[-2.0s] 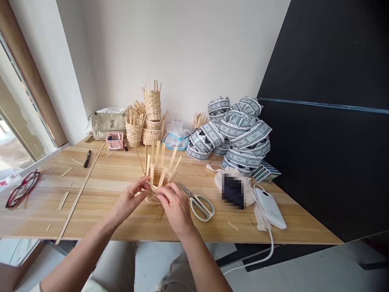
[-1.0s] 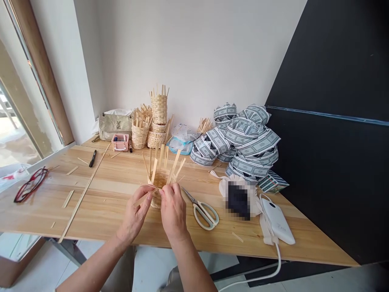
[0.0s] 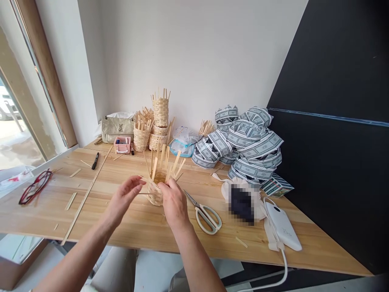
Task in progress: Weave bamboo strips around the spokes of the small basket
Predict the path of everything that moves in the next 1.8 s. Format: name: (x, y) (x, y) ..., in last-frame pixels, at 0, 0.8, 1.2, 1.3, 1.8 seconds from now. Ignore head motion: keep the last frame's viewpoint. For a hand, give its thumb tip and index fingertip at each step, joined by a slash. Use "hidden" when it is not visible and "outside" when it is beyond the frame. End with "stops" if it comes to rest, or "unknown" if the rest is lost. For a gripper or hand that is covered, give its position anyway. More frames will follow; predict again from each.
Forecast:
left hand: (145, 185)/(144, 178) (151, 180)/(148, 182) (151, 183)/(148, 187) (151, 182)/(148, 187) (155, 185)/(153, 189)
right hand: (165, 189)/(157, 194) (166, 195)/(157, 184) (177, 190)/(181, 180) (168, 184)/(172, 176) (169, 183)/(171, 172)

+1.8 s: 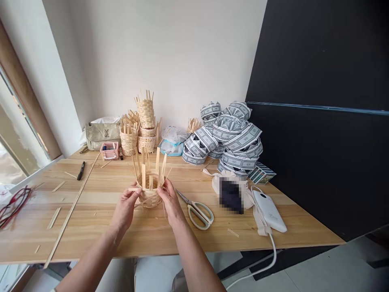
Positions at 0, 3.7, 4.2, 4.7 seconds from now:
long flat bamboo strip: (73, 207) hidden hidden (204, 220)
left hand: (143, 189)/(142, 193) (128, 207)/(125, 210) (131, 180)/(129, 171) (147, 170)/(151, 168)

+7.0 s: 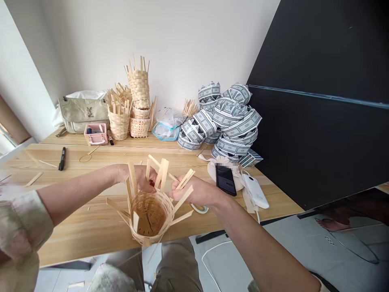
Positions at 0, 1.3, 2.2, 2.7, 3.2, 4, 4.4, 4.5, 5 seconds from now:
small woven bamboo basket with open spokes: (151, 217) (148, 217) (144, 216) (142, 215) (144, 211) (150, 210) (148, 213) (151, 213) (156, 218)
long flat bamboo strip: (176, 181) (176, 170) (200, 204) (218, 202) (198, 202) (201, 211) (191, 208) (189, 207) (186, 207)
left hand: (155, 194)/(149, 195) (157, 194)/(159, 194) unknown
right hand: (172, 199)/(184, 194) (165, 188)/(160, 185) (180, 203)/(191, 205) (199, 174)/(183, 176) (200, 205)/(190, 211) (202, 212)/(198, 222) (192, 209)/(190, 222) (192, 209)/(187, 220) (192, 209)/(183, 209)

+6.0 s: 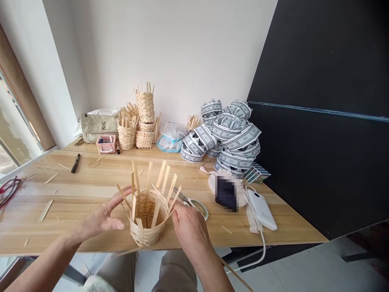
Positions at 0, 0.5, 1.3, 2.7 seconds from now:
small woven bamboo basket with open spokes: (148, 219) (150, 224) (157, 230) (163, 227)
long flat bamboo strip: (173, 209) (175, 211) (185, 221) (200, 218)
left hand: (122, 223)/(133, 190) (132, 186)/(141, 180) (162, 199)/(167, 199) (164, 191)/(166, 195)
right hand: (177, 209)/(167, 209) (183, 215)/(169, 208) (193, 227)/(179, 215) (194, 216)/(188, 222)

